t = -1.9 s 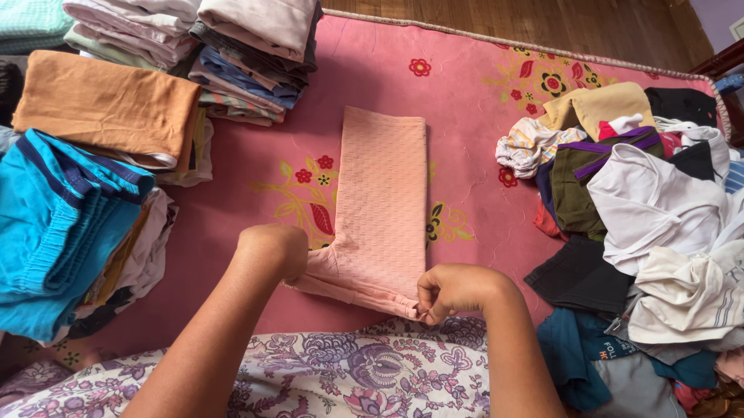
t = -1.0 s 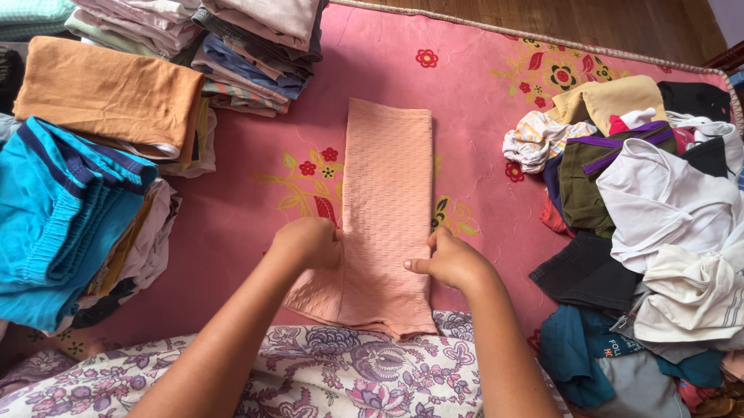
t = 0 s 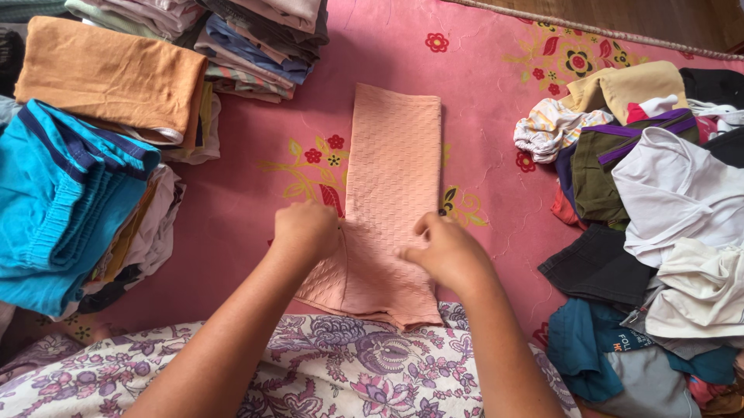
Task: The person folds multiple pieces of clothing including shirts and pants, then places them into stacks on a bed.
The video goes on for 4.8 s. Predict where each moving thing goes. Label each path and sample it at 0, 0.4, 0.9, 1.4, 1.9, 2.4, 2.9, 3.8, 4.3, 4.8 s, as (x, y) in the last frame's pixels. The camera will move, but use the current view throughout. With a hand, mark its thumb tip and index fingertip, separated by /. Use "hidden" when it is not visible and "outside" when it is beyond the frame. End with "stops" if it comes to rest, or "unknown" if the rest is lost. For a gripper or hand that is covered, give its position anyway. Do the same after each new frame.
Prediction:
peach-pink textured shirt: (389, 215) (389, 212) (393, 211) (411, 203) (464, 248) (367, 237) (374, 235) (364, 225) (338, 227) (333, 227)
left hand: (329, 230)/(323, 227) (326, 232)/(324, 230) (351, 251)/(355, 242) (349, 209)/(349, 149) (328, 226)/(346, 213) (296, 198)/(277, 170) (356, 227)/(348, 207) (420, 238)/(417, 229) (339, 164)/(385, 200) (361, 192)/(360, 190)
right hand: (400, 255)/(422, 231) (386, 321)/(381, 308) (354, 267)/(382, 243) (425, 231)/(416, 213) (545, 259)/(523, 239) (476, 212)/(484, 184) (444, 217)/(429, 205) (477, 237)/(479, 224) (409, 206)/(405, 199) (386, 300)/(380, 231)

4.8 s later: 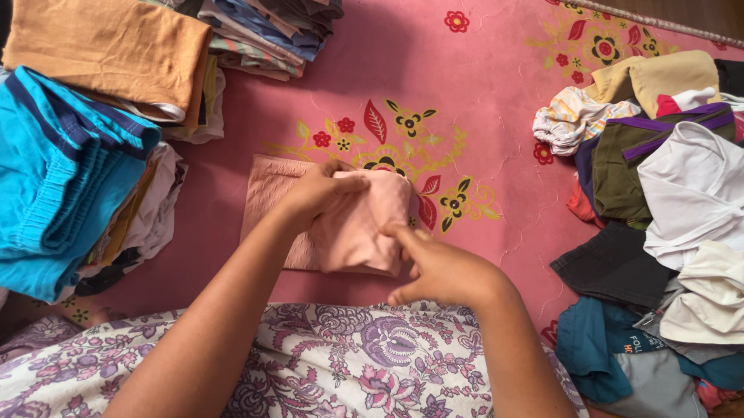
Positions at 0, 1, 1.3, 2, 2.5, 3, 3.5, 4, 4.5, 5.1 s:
peach-pink textured shirt: (335, 221) (337, 225) (341, 230) (364, 226) (343, 224) (340, 223) (339, 225) (336, 221) (335, 224) (332, 226)
left hand: (366, 184)/(364, 181) (363, 190)/(355, 182) (390, 205)/(389, 187) (386, 186)/(425, 203) (362, 189)/(424, 211) (370, 235)/(366, 233) (364, 199)/(344, 198) (383, 203)/(379, 171) (379, 184)/(375, 157) (423, 282)/(417, 202)
right hand: (390, 303)/(385, 228) (380, 256)/(424, 208) (394, 263)/(422, 202) (493, 253)/(497, 223) (428, 260)/(418, 210) (431, 241)/(445, 196) (370, 295)/(385, 215) (395, 289)/(424, 240) (398, 307)/(427, 302) (419, 265)/(438, 270)

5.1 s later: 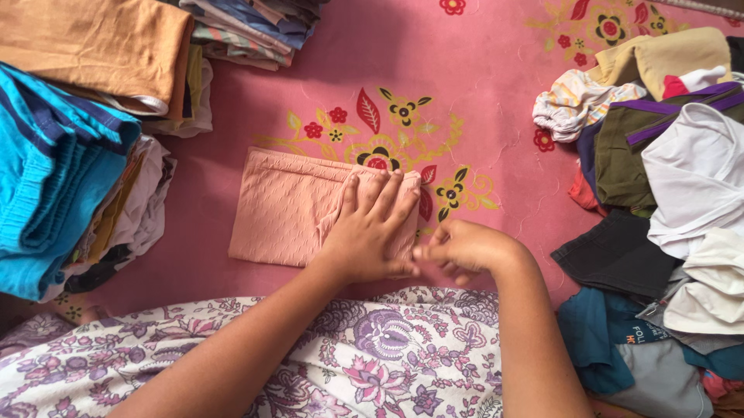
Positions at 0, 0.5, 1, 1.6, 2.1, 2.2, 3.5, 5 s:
peach-pink textured shirt: (325, 214) (322, 217) (313, 216) (322, 218) (293, 203) (290, 203) (336, 222) (273, 211)
left hand: (418, 270)/(412, 188) (405, 229)/(411, 188) (398, 232)/(401, 185) (292, 173)/(309, 168) (251, 164)/(294, 172) (258, 164)/(302, 170) (243, 132)/(194, 110) (256, 183)/(206, 174)
right hand: (415, 252)/(436, 258) (396, 273)/(406, 282) (397, 273)/(410, 277) (381, 266)/(401, 234) (257, 303)/(295, 226) (280, 269)/(318, 218) (393, 238)/(418, 219) (370, 199)/(378, 187)

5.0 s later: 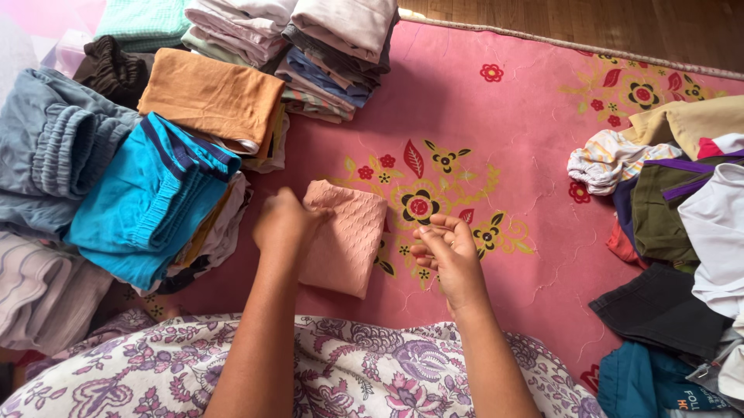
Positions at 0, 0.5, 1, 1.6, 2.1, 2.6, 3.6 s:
peach-pink textured shirt: (341, 238) (350, 242) (371, 252) (464, 327) outside outside outside
left hand: (330, 214)/(292, 205) (346, 224)/(317, 208) (385, 266)/(382, 216) (424, 309)/(442, 275) outside outside outside
right hand: (426, 230)/(432, 220) (426, 234)/(426, 229) (399, 263)/(437, 193) (500, 337)/(511, 301) outside/(249, 416) outside outside

